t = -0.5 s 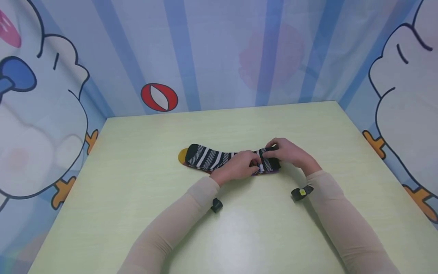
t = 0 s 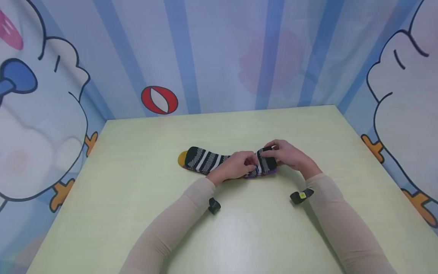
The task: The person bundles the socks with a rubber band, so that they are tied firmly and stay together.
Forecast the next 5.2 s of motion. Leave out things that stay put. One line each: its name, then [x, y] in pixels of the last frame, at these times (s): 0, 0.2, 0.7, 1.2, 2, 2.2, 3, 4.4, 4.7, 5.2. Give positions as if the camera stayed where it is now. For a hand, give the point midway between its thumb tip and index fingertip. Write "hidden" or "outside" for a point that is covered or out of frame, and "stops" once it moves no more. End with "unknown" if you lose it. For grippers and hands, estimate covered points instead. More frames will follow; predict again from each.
thin rubber band: [257, 166] [256, 166] hidden hidden hidden [256, 159] [258, 160] [263, 142] [258, 144] [250, 153]
left hand: [253, 164] [252, 164] [247, 157] [247, 152] [247, 162] [246, 161] [244, 159] [240, 157] stops
right hand: [259, 149] [257, 148] [253, 144] [248, 143] [248, 150] [251, 158] [263, 158] [268, 128] [247, 140] [241, 155]

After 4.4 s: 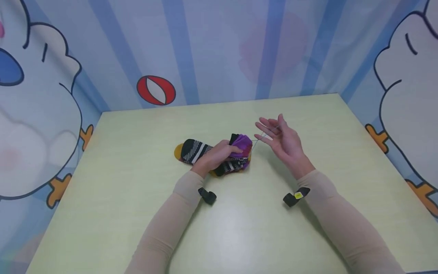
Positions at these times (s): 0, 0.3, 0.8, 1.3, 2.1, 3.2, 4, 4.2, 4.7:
thin rubber band: [264, 135] [259, 137] [251, 146] [254, 145] [252, 147] [252, 155] [256, 160] stops
left hand: [240, 150] [241, 150] [242, 147] [245, 142] [247, 143] [244, 151] [247, 153] [248, 151] [254, 149]
right hand: [270, 121] [248, 133] [241, 148] [246, 145] [244, 147] [250, 156] [257, 150] stops

